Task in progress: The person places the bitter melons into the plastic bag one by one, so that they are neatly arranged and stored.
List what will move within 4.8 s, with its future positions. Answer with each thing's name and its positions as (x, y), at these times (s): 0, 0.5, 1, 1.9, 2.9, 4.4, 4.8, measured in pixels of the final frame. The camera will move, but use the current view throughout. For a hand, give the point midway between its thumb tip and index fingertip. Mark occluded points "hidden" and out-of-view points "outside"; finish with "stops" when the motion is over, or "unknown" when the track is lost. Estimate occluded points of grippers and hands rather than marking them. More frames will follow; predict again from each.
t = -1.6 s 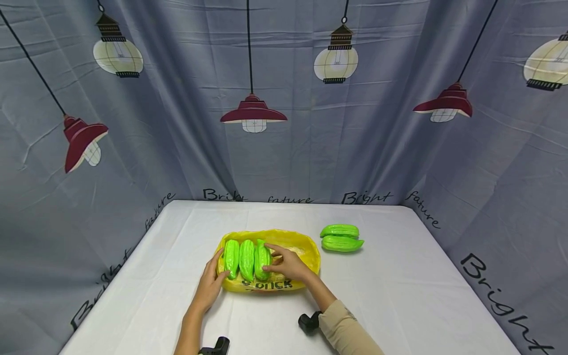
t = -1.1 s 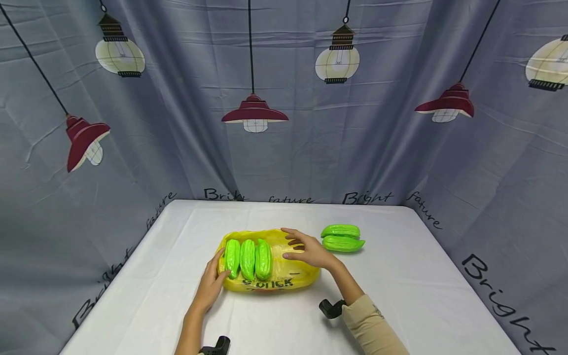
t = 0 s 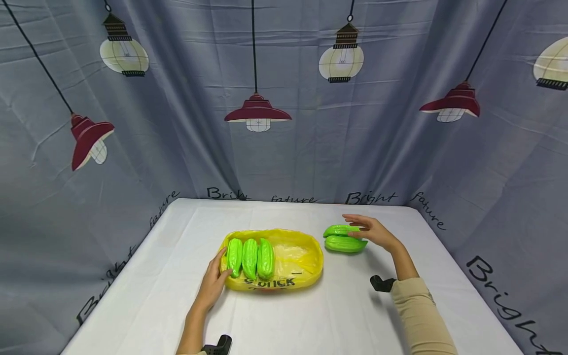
green bitter melon: (345, 245) (345, 245) (345, 244) (345, 246) (341, 250) (336, 239) (321, 238)
right hand: (352, 225) (352, 236) (351, 238) (350, 248) (349, 250) (344, 241) (328, 240)

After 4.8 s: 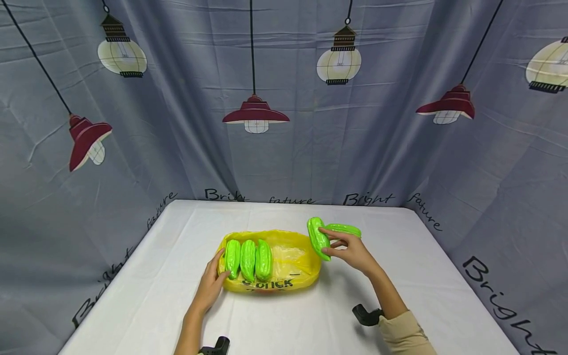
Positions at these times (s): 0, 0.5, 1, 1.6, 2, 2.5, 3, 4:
green bitter melon: (319, 239) (293, 246) (281, 254) (281, 260) stops
right hand: (326, 241) (299, 248) (285, 256) (283, 260) stops

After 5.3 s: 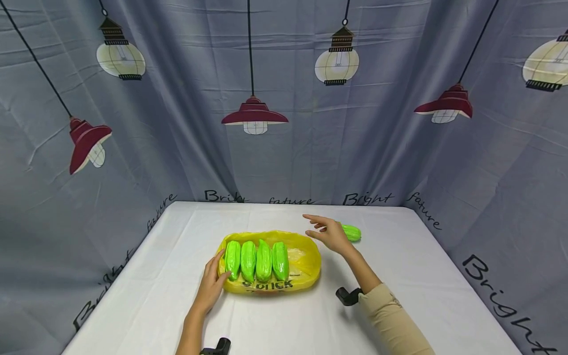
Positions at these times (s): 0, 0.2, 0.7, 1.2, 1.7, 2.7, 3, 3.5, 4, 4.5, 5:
green bitter melon: (344, 233) (344, 233) (344, 233) (344, 233) (341, 231) (343, 233) (343, 233) (341, 236) (334, 234) (321, 233) (307, 241)
right hand: (310, 225) (318, 217) (333, 210) (339, 221) (344, 229) (346, 232) (346, 232) (344, 235) (338, 233) (324, 235) (309, 243)

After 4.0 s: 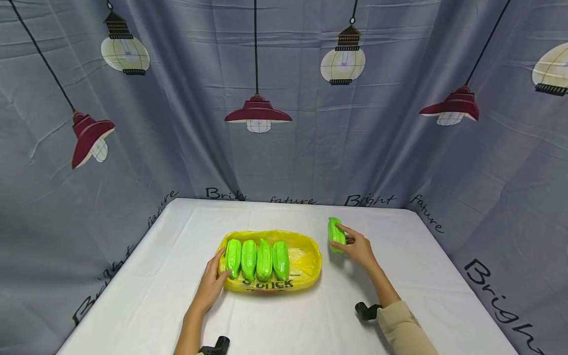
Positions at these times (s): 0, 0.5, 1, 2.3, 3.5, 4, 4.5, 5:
green bitter melon: (336, 235) (323, 234) (308, 241) (303, 251) (299, 258) stops
right hand: (340, 234) (325, 236) (311, 243) (307, 251) (302, 258) (299, 259) stops

